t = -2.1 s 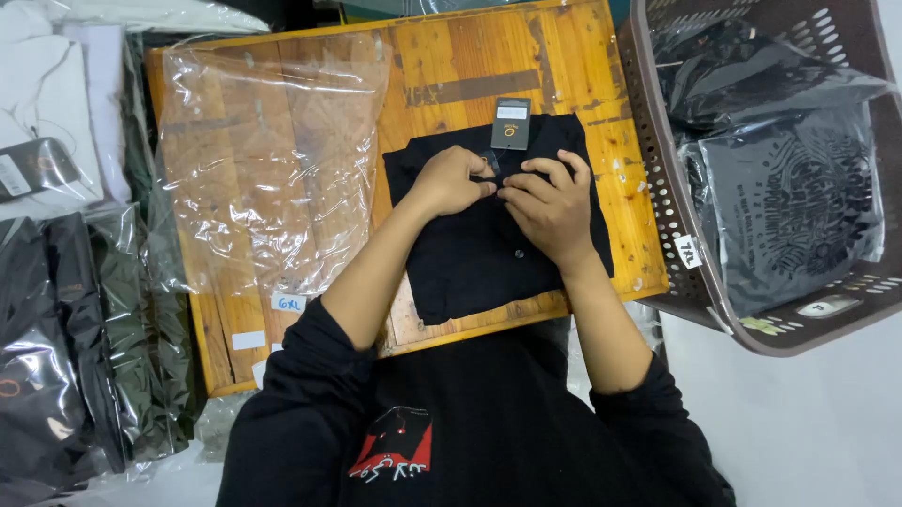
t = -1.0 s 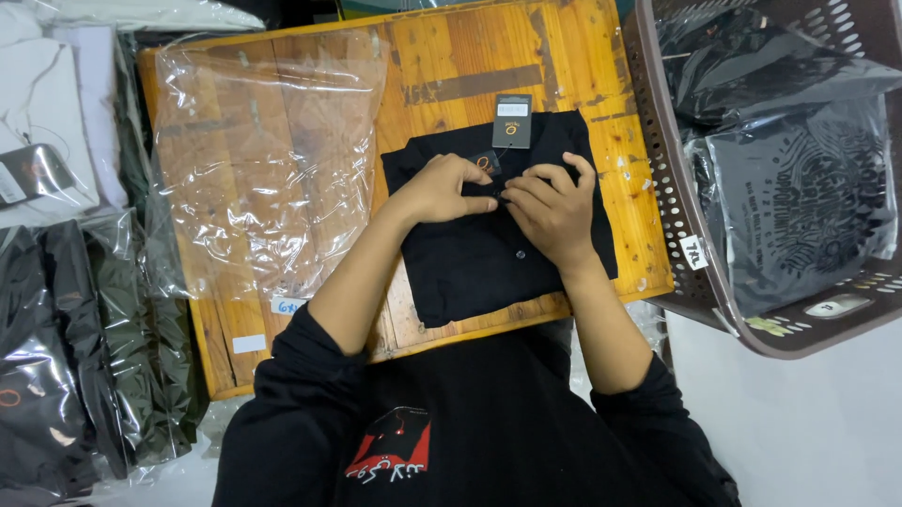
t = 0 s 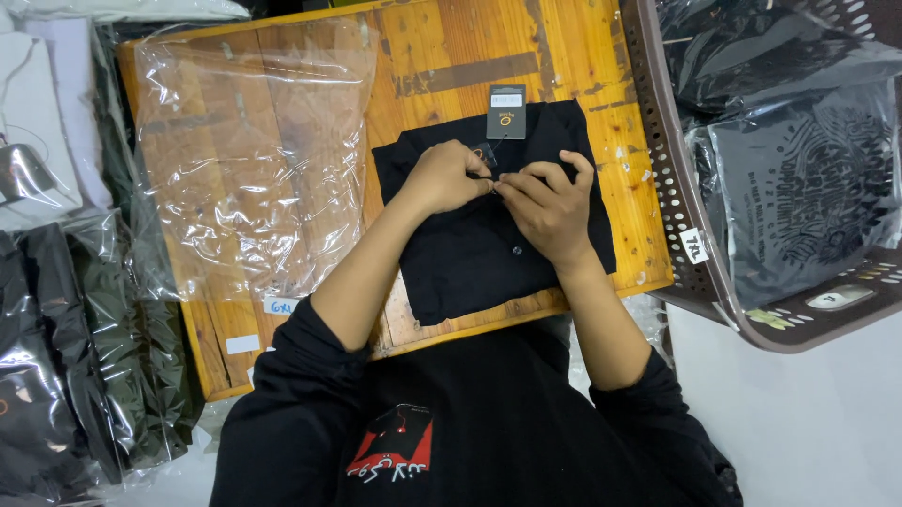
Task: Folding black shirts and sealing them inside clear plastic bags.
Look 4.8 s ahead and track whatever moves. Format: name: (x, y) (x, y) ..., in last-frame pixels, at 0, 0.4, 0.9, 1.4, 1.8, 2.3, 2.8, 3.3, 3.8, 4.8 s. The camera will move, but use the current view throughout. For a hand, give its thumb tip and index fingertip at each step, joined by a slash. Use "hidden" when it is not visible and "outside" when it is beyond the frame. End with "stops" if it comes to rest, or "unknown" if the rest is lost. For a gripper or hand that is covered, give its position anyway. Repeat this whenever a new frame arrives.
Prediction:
left hand: (492, 181)/(492, 179) (490, 201)/(490, 181) (490, 192)/(495, 184) (487, 195)/(493, 184) (501, 175)/(496, 177) (488, 179)/(493, 176) (496, 203)/(484, 164) (535, 169)/(514, 156) (511, 175)/(510, 179) (537, 121)/(521, 131)
right hand: (502, 187)/(507, 183) (501, 189)/(504, 180) (497, 178)/(505, 179) (514, 171)/(509, 177) (518, 188)/(534, 180) (497, 193)/(497, 179) (561, 160)/(566, 129) (566, 171)/(549, 161) (542, 105)/(544, 118) (589, 137)/(593, 126)

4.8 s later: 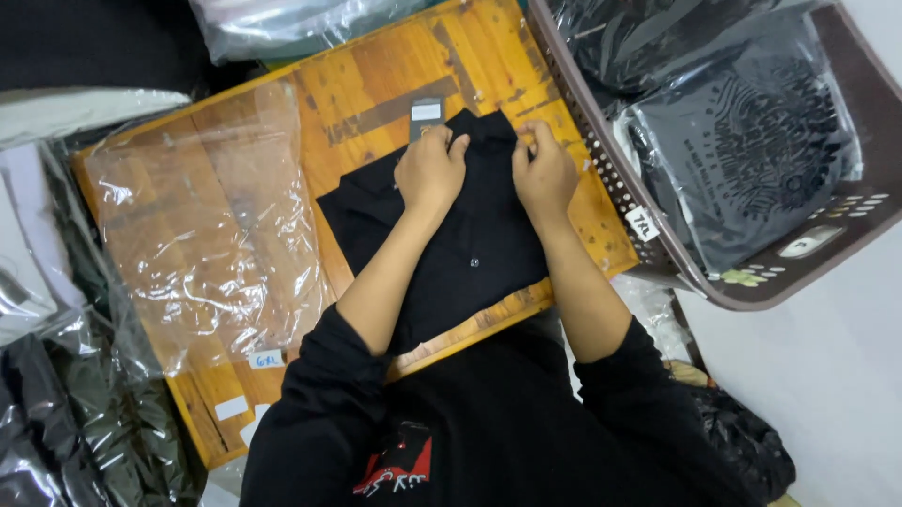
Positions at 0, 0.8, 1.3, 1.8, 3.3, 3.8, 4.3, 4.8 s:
left hand: (465, 142)/(454, 154) (380, 267)/(345, 236) (354, 216)/(340, 202) (328, 208)/(325, 198) (343, 221)/(329, 200) (364, 251)/(351, 247) (388, 363)/(396, 346) (427, 299)/(382, 258)
right hand: (522, 145)/(522, 134) (473, 250)/(460, 213) (378, 223)/(366, 201) (406, 219)/(406, 224) (445, 331)/(446, 292) (411, 355)/(395, 336) (437, 330)/(423, 318) (507, 226)/(519, 185)

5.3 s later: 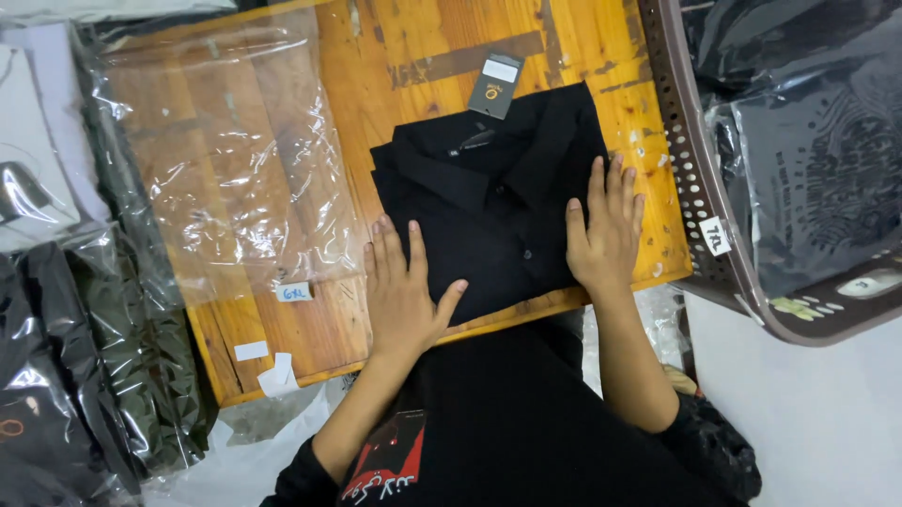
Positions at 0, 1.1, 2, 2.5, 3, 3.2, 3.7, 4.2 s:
clear plastic bag with 6XL sticker: (233, 158) (227, 161) (259, 289) (333, 267) (486, 172) (488, 171) (424, 217) outside
left hand: (465, 281)/(412, 223) (357, 258)/(315, 228) (322, 384)/(280, 360) (300, 384)/(251, 370) (446, 302)/(421, 267) (452, 305)/(421, 266) (367, 334)/(337, 309) outside
right hand: (575, 201)/(598, 160) (570, 206)/(597, 161) (410, 332)/(398, 286) (458, 291)/(443, 271) (616, 217)/(604, 204) (610, 217)/(599, 202) (565, 236)/(555, 227) (345, 503)/outside

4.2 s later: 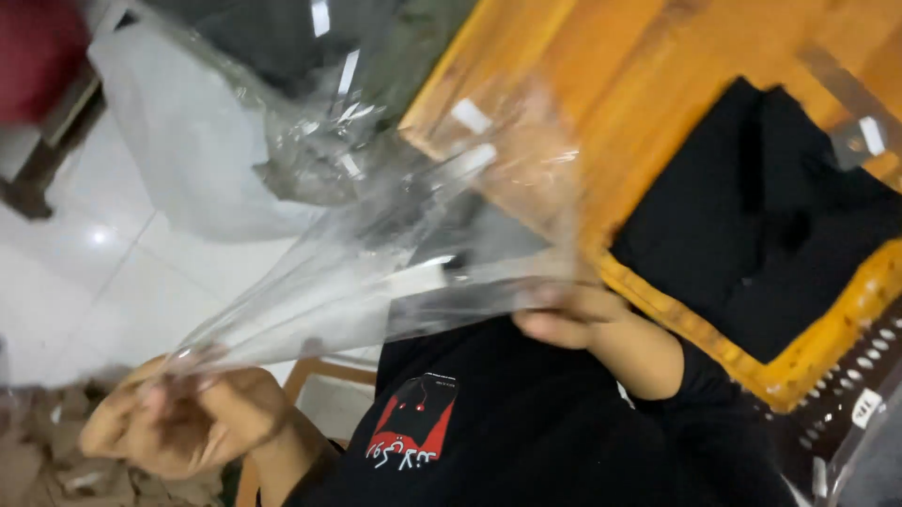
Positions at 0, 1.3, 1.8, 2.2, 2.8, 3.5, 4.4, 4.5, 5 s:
left hand: (195, 362)/(155, 387) (357, 185)/(329, 165) (407, 208)/(402, 197) (519, 259)/(505, 242) (649, 238)/(676, 172) (640, 234)/(682, 199) (642, 241)/(678, 201) (645, 243)/(677, 201) (641, 278)/(681, 228)
right hand: (535, 314)/(539, 322) (532, 302)/(534, 266) (561, 298)/(556, 266) (567, 305)/(560, 276) (651, 317)/(663, 304) (707, 267)/(769, 260) (718, 271)/(771, 265) (719, 270)/(771, 265) (711, 269)/(790, 274)

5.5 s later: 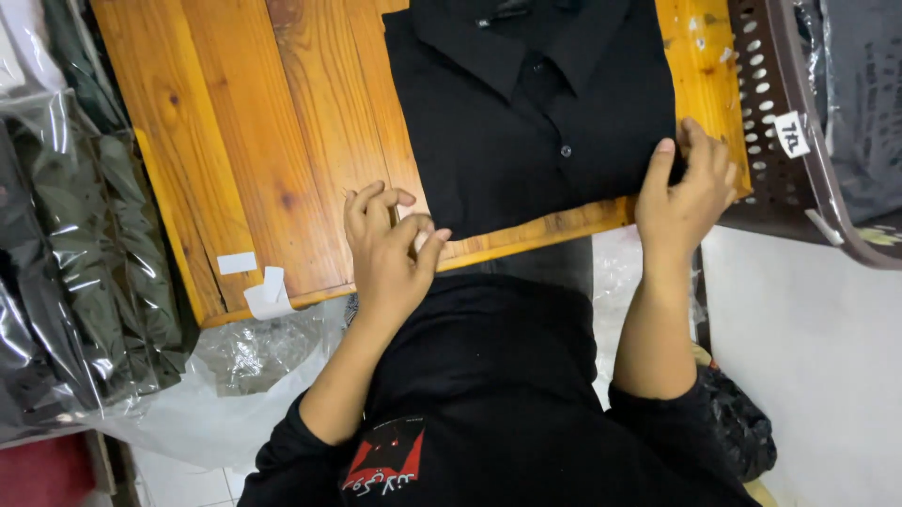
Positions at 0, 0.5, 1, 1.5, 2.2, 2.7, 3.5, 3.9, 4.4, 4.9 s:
folded black collared shirt with hang tag: (536, 101) (501, 114) (500, 107) (498, 115) (502, 125) (496, 99) (498, 117) (499, 94) (496, 120) (499, 110)
left hand: (449, 234)/(428, 238) (373, 246)/(367, 250) (475, 190)/(451, 122) (426, 43)/(425, 78) (404, 82)/(406, 69) (389, 38)/outside (427, 27)/(404, 25) (431, 1)/outside (542, 76)/(505, 88) (393, 1)/outside
right hand: (668, 142)/(686, 121) (612, 184)/(629, 158) (560, 130)/(594, 78) (558, 26)/outside outside outside (454, 82)/(469, 85) outside (536, 4)/(555, 42) outside

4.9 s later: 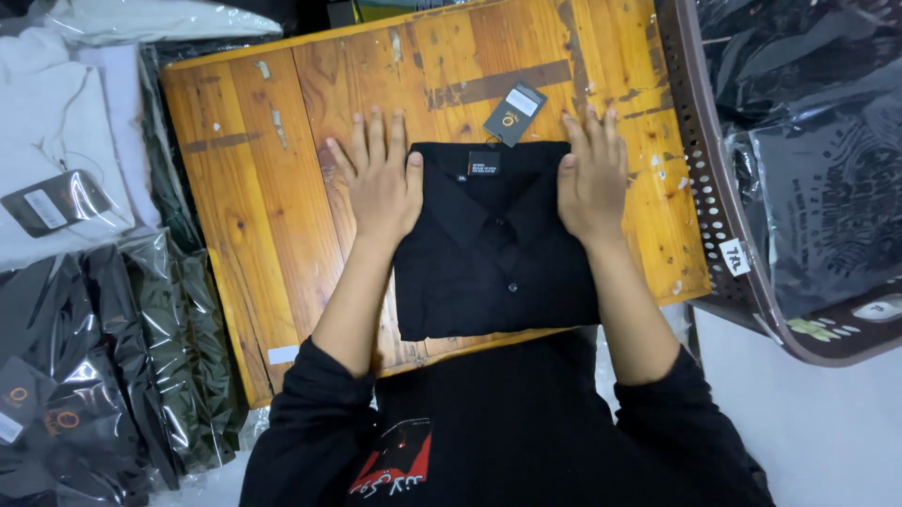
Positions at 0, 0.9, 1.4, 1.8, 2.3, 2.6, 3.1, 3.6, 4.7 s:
left hand: (417, 153)/(398, 112) (437, 295)/(397, 249) (408, 337)/(399, 335) (385, 331)/(391, 332) (479, 296)/(450, 247) (451, 289)/(428, 243) (491, 326)/(487, 273) (499, 283)/(510, 241) (489, 337)/(498, 304)
right hand: (572, 155)/(567, 116) (581, 254)/(591, 215) (599, 313)/(615, 307) (618, 310)/(620, 312) (532, 278)/(569, 225) (530, 278)/(570, 226) (514, 325)/(523, 274) (516, 348)/(500, 335) (525, 333)/(518, 323)

